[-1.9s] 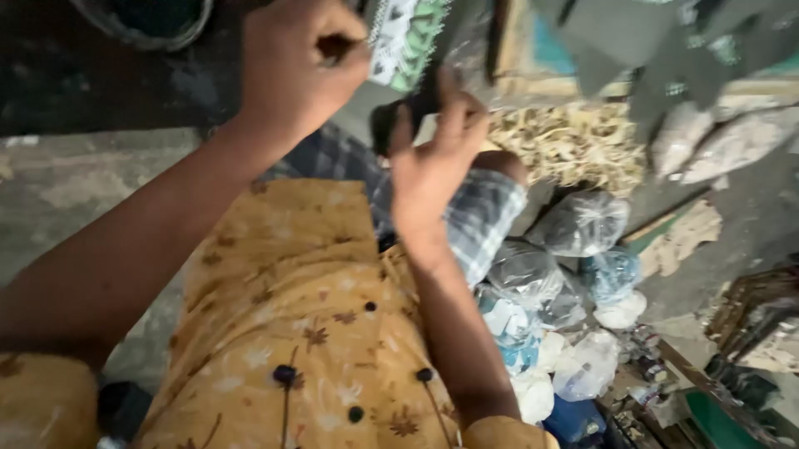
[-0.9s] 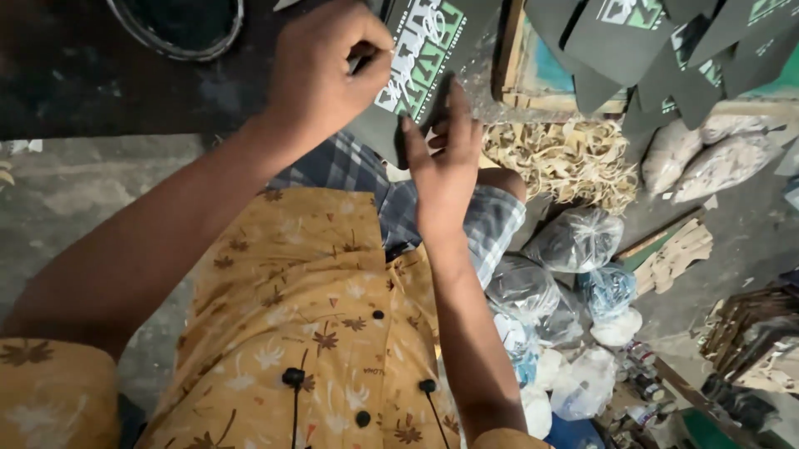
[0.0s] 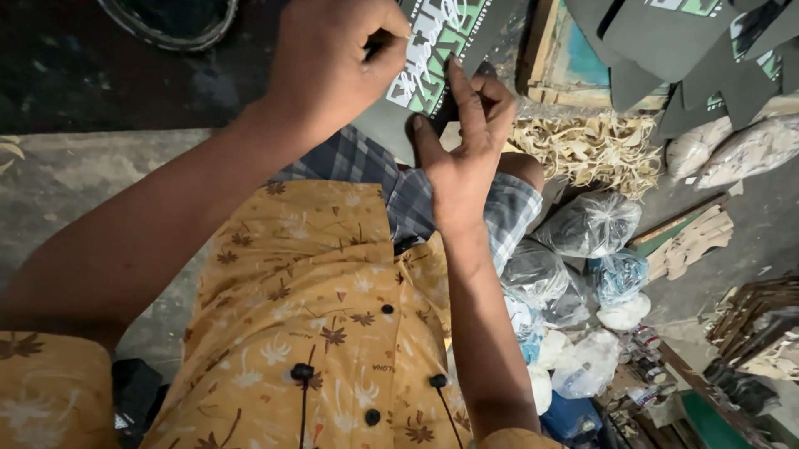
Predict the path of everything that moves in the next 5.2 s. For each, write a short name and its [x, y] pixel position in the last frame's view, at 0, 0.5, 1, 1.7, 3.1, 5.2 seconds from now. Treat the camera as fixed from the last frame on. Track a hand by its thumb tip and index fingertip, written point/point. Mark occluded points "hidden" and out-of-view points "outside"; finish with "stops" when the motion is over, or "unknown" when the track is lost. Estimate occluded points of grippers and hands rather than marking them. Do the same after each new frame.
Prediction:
dark grey printed panel: [437, 47] [423, 46] [414, 49] [422, 47] [436, 59] [438, 57]
thin touch-up stick: [409, 36] [380, 43] outside outside [408, 41] hidden
left hand: [402, 36]/[392, 43] [374, 40]/[362, 50] [161, 8]/outside [139, 7]/[135, 4] [398, 39]/[388, 49] [407, 14]/[405, 22]
right hand: [410, 127]/[450, 65] [409, 129]/[446, 66] [434, 110]/[464, 90] [441, 109]/[467, 88] [442, 106]/[476, 84] [440, 110]/[478, 67]

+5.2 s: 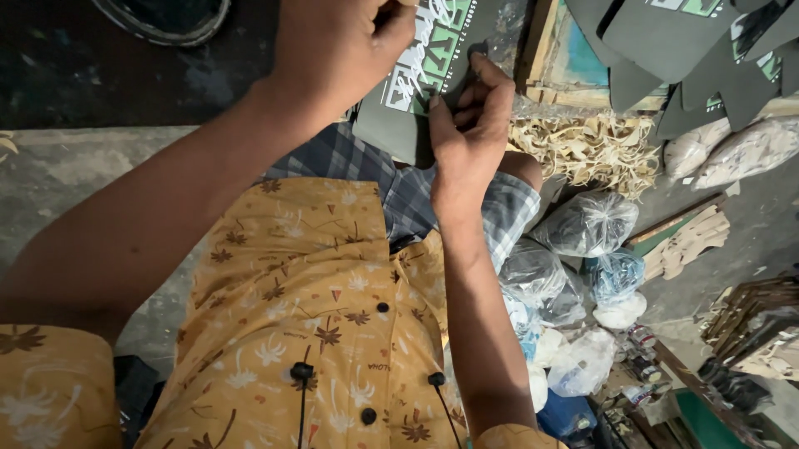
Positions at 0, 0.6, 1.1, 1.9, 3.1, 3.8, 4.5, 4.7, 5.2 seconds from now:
thin touch-up stick: hidden hidden hidden hidden [388, 98] [388, 96] [368, 86] hidden hidden
left hand: [398, 6]/[396, 15] [161, 4]/[140, 20] unknown
right hand: [433, 105]/[471, 61] [429, 113]/[464, 74] [434, 115]/[463, 87] [432, 110]/[477, 66] [433, 103]/[455, 100] [426, 95]/[450, 116] [426, 96]/[448, 114] [426, 103]/[445, 114] [427, 102]/[446, 124]

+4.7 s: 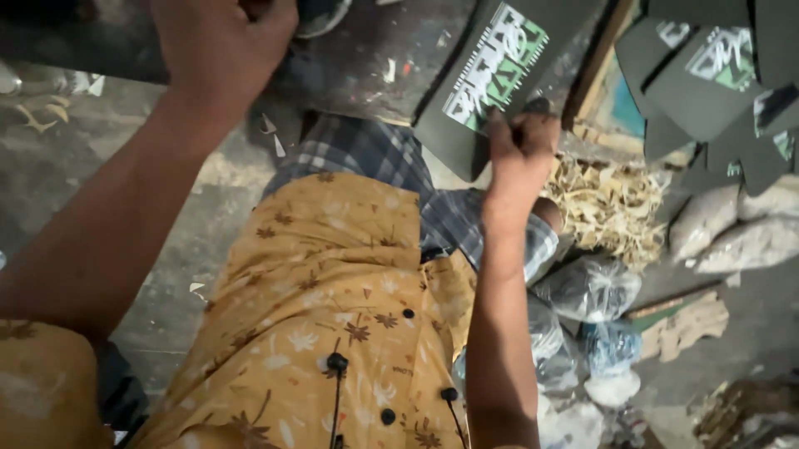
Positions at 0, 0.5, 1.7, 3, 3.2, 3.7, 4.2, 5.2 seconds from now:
dark grey printed panel: [499, 69] [490, 73] [525, 82] [522, 85] [523, 86] [523, 86] [523, 87] outside
thin touch-up stick: hidden hidden [477, 88] [473, 74] [473, 75] [471, 76] [472, 78] [357, 11]
left hand: [290, 8]/[273, 19] outside/[260, 2] [471, 85]/[465, 84] [463, 74]/[459, 80] [463, 74]/[459, 80] [462, 75]/[459, 81] [461, 75]/[459, 81] outside
right hand: [494, 121]/[508, 135] [494, 121]/[506, 144] [500, 112]/[510, 135] [499, 113]/[510, 134] [499, 112]/[510, 134] [499, 112]/[509, 135] [500, 113]/[509, 135] [492, 148]/[522, 135]

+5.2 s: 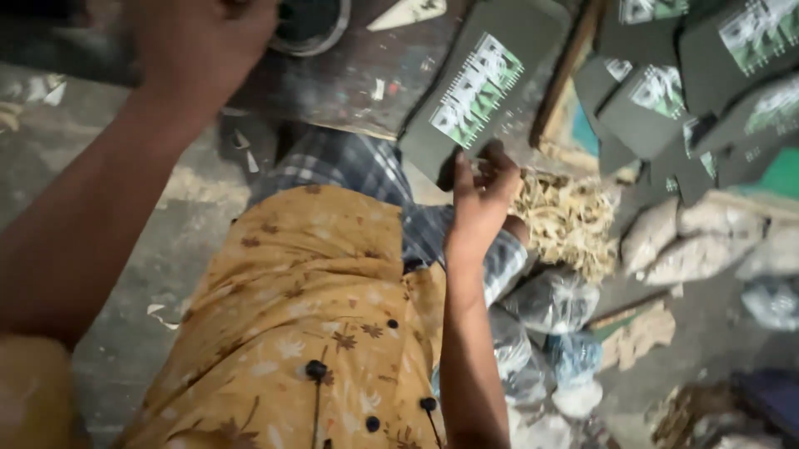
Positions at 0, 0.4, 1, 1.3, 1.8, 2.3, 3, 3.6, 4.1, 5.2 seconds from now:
thin touch-up stick: [337, 26] outside [358, 42] [458, 85] [470, 77] [470, 76] [470, 77] [462, 110] [464, 104] [460, 93]
left hand: [266, 2]/[249, 10] [281, 6]/outside [353, 48]/[351, 46] [453, 84]/[445, 83] [460, 72]/[454, 79] [456, 73]/[453, 79] [454, 78]/[452, 82] [456, 108]/[451, 103] [457, 101]/[451, 103] [452, 92]/[450, 92]
right hand: [464, 157]/[491, 146] [453, 159]/[480, 155] [467, 162]/[490, 135] [460, 161]/[486, 122] [460, 161]/[486, 119] [461, 161]/[484, 121] [460, 161]/[484, 121] [452, 154]/[484, 116] stops

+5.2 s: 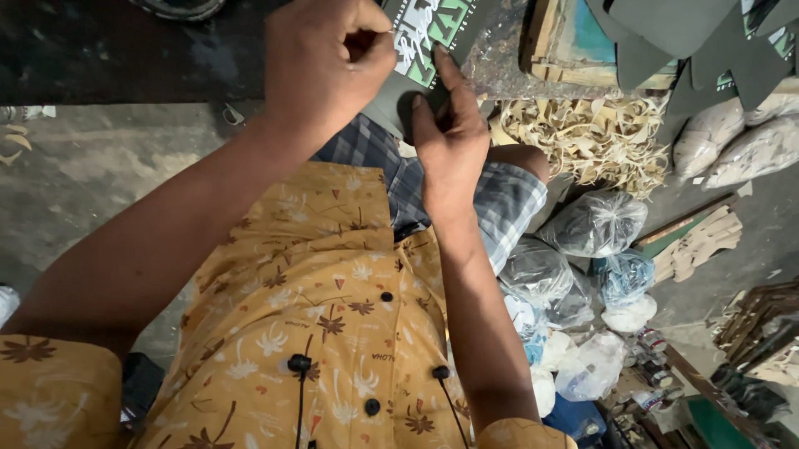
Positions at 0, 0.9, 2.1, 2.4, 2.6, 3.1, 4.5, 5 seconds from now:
left hand: [385, 32]/[379, 34] [385, 31]/[378, 36] outside unknown
right hand: [414, 102]/[442, 50] [414, 102]/[441, 49] [420, 121]/[439, 66] [420, 120]/[439, 65] [421, 113]/[444, 61] [428, 101]/[456, 48] [428, 102]/[451, 51] [426, 110]/[450, 60]

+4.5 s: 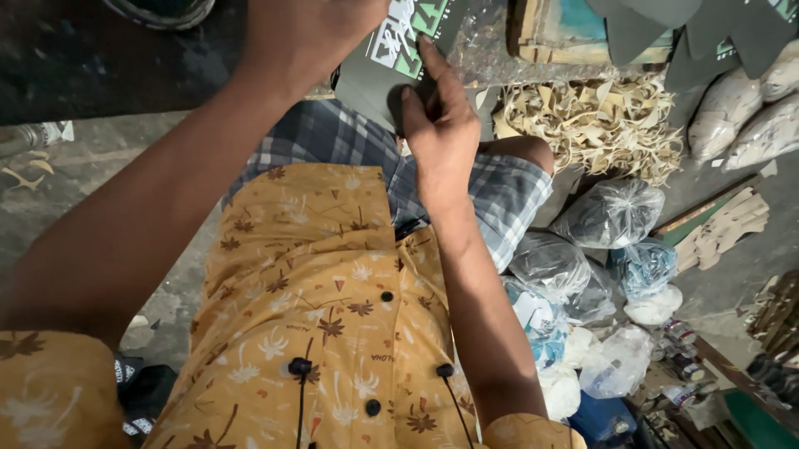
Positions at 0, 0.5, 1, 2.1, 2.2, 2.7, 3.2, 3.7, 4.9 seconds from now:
dark grey printed panel: [412, 20] [418, 19] [420, 18] [424, 15] [437, 6] outside stops
dark grey printed panel: hidden hidden hidden [361, 51] [361, 51] [361, 51] [334, 41] [314, 32] [360, 24]
thin touch-up stick: hidden hidden hidden hidden hidden hidden outside outside [367, 17]
right hand: [409, 94]/[426, 41] [407, 101]/[426, 49] [408, 103]/[428, 48] [474, 101]/[488, 53] [515, 85]/[515, 47] [430, 109]/[457, 94] [423, 127]/[439, 133] [398, 143]/[429, 81] [383, 145]/[406, 83]

